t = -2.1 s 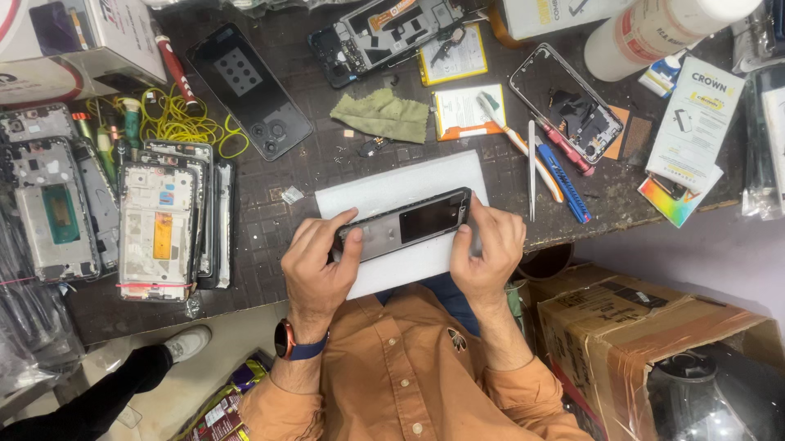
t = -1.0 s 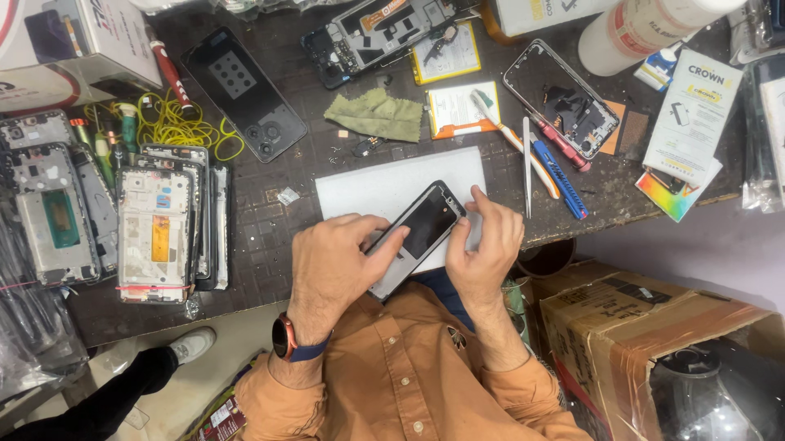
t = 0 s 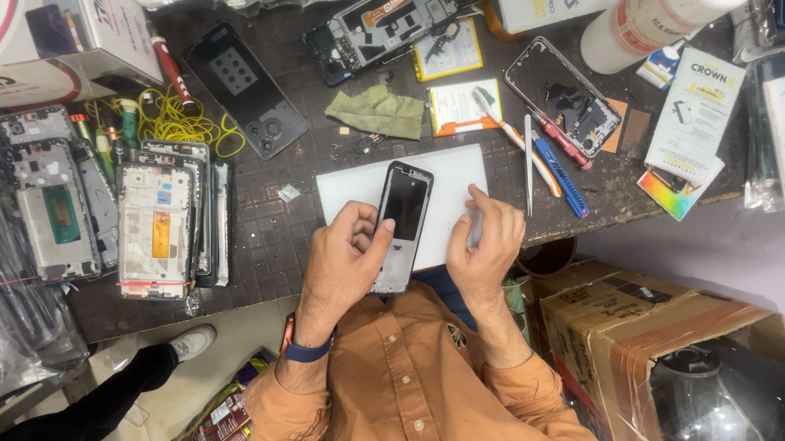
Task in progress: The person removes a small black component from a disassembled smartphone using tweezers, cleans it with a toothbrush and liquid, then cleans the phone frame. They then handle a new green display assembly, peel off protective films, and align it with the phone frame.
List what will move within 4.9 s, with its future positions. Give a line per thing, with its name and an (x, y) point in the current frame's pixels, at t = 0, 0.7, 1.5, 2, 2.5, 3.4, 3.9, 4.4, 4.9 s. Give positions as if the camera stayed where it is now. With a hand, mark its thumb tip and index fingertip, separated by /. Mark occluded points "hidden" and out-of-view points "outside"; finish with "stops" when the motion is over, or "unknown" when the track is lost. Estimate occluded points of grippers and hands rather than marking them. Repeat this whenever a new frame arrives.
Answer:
metal tweezers: (529, 164) (529, 164) (529, 164) (530, 164) (539, 171) (469, 286) (472, 290) (467, 293) (453, 300)
left hand: (390, 223)/(377, 225) (394, 235)/(394, 221) (392, 222)/(383, 229) (389, 220)/(378, 233) (392, 217)/(366, 231) (397, 219)/(371, 237) stops
right hand: (465, 208)/(471, 174) (463, 210)/(467, 178) (455, 210)/(460, 182) (519, 203)/(539, 185) (542, 208)/(548, 181) (444, 263)/(451, 259) (444, 265)/(447, 261) (439, 266)/(444, 264) (439, 273)/(435, 268)

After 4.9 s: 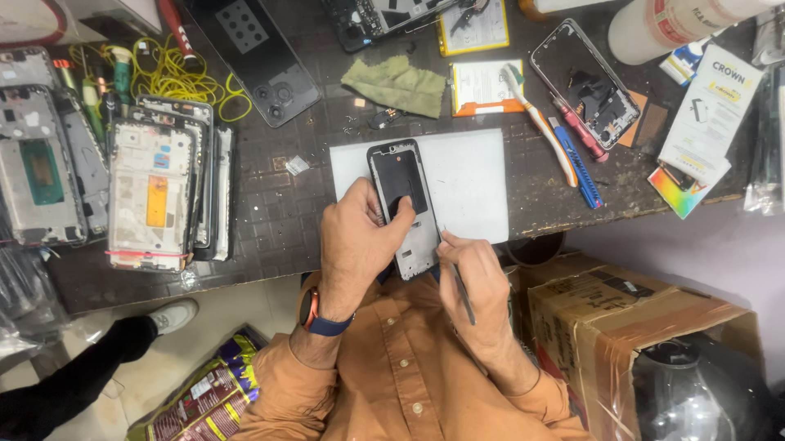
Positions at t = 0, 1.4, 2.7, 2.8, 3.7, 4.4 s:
metal tweezers: (460, 283) (555, 268) (470, 251) (472, 253) (470, 278) (471, 283)
right hand: (449, 255)/(446, 249) (520, 228)/(534, 220) (448, 230)/(456, 226) (450, 230)/(457, 227) (454, 256)/(470, 262) (452, 260)/(471, 267)

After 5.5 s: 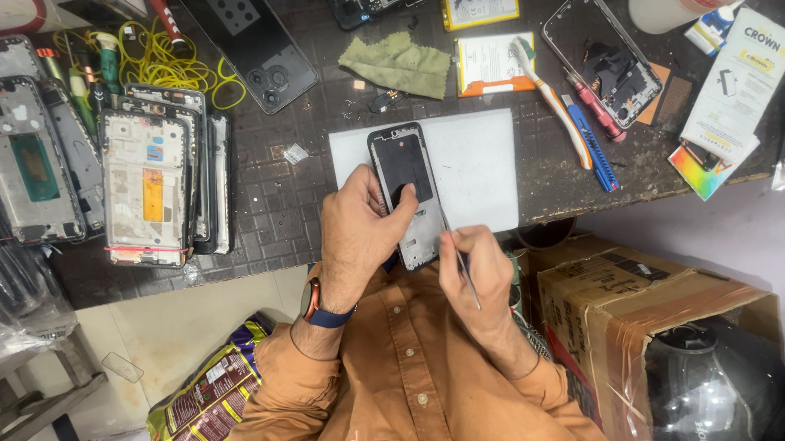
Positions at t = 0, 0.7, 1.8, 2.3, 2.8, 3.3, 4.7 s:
metal tweezers: (461, 261) (455, 234) (454, 201) (441, 188) (442, 203) (451, 180) (531, 169)
left hand: (411, 187)/(379, 207) (411, 183)/(381, 203) (415, 183)/(381, 202) (414, 183)/(382, 199) (414, 181)/(382, 199) (413, 182)/(380, 200) (391, 209)/(385, 188)
right hand: (446, 234)/(459, 243) (438, 206)/(449, 213) (433, 176)/(446, 179) (414, 142)/(429, 147) (417, 148)/(431, 152) (420, 138)/(435, 142) (513, 166)/(535, 187)

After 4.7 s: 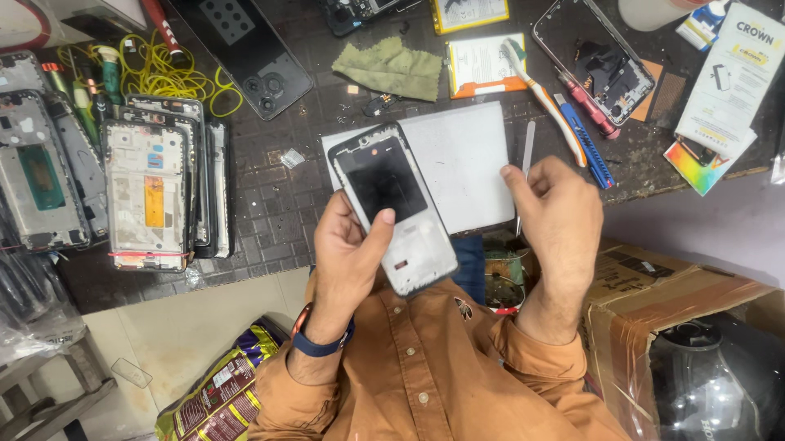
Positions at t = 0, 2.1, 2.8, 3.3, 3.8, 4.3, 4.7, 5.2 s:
black phone frame with grey plate: (391, 208) (425, 178) stops
metal tweezers: (525, 172) (525, 153) stops
white Crown display sleeve: (729, 77) (729, 77) (729, 77) (725, 79) (728, 74) (730, 75) (760, 114) (756, 149)
silver-rimmed phone housing: (594, 60) (594, 60) (582, 42) (595, 36) stops
left hand: (386, 213)/(380, 192) (373, 205)/(364, 207) stops

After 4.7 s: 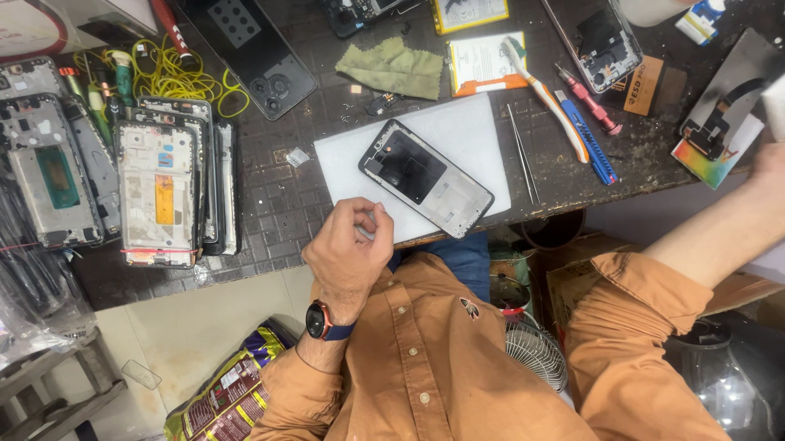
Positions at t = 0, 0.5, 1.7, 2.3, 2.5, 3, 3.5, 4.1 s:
white Crown display sleeve: (775, 108) (772, 144) (453, 300) (538, 321) (584, 326) (643, 278) (557, 279) (519, 222)
green display assembly: hidden hidden hidden (399, 276) (410, 276) (419, 270) (418, 252) (429, 283)
left hand: (378, 207)/(371, 209) (379, 205)/(371, 208) (396, 241)/(403, 240) (396, 239)/(403, 241) (389, 240)/(391, 237) (370, 236)/(370, 230) (377, 235)/(366, 224) (412, 269)/(402, 238)
right hand: outside/(773, 83) outside (524, 406)/(510, 263) (527, 392)/(599, 240) (578, 390)/(667, 229) (681, 353)/(703, 216) (557, 288)/(653, 204) (520, 220)/(535, 189)

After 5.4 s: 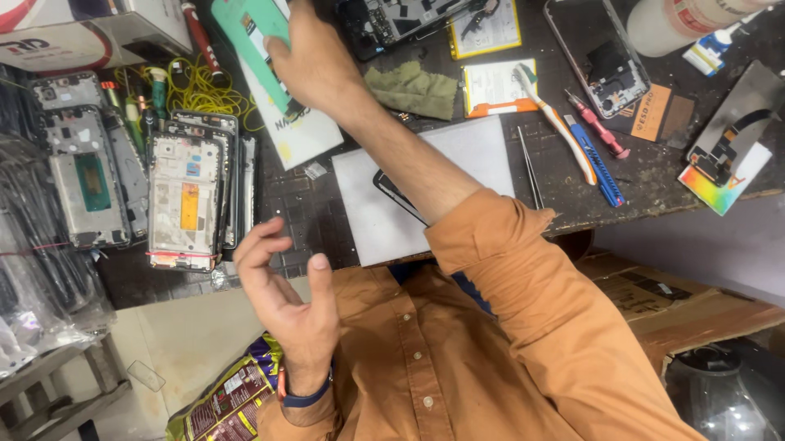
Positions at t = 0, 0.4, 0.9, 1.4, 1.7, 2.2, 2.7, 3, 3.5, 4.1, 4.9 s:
white Crown display sleeve: (292, 110) (301, 111) (306, 98) stops
green display assembly: (258, 43) (264, 45) (281, 59) stops
olive green cloth: (413, 91) (413, 91) (413, 91) (393, 79) (392, 82) (411, 102) (429, 49) (439, 64) stops
small black phone component: hidden hidden hidden hidden hidden (431, 87) (462, 58) (479, 112) (435, 236) (408, 231) (418, 246)
orange and white toothbrush: (559, 124) (559, 124) (559, 124) (559, 124) (559, 124) (559, 124) (559, 124) (559, 124) (559, 124) (559, 124) (576, 110)
left hand: (320, 255)/(285, 241) (354, 250)/(330, 240) (385, 243)/(368, 232) (395, 242)/(380, 233) (388, 243)/(375, 234) (390, 245)/(374, 236) (392, 252)/(372, 240) (398, 245)/(372, 216) (434, 237)/(434, 224) (394, 231)/(402, 222) (404, 242)/(417, 228)
right hand: (263, 34)/(284, 7) (296, 26)/(303, 4) (489, 129)/(483, 113) (404, 122)/(398, 109) (401, 118)/(401, 103) (437, 95)/(441, 78) (467, 60)/(479, 49) (486, 115)/(492, 100) (466, 247)/(472, 237) (584, 193)/(603, 181) (582, 107)/(588, 104)

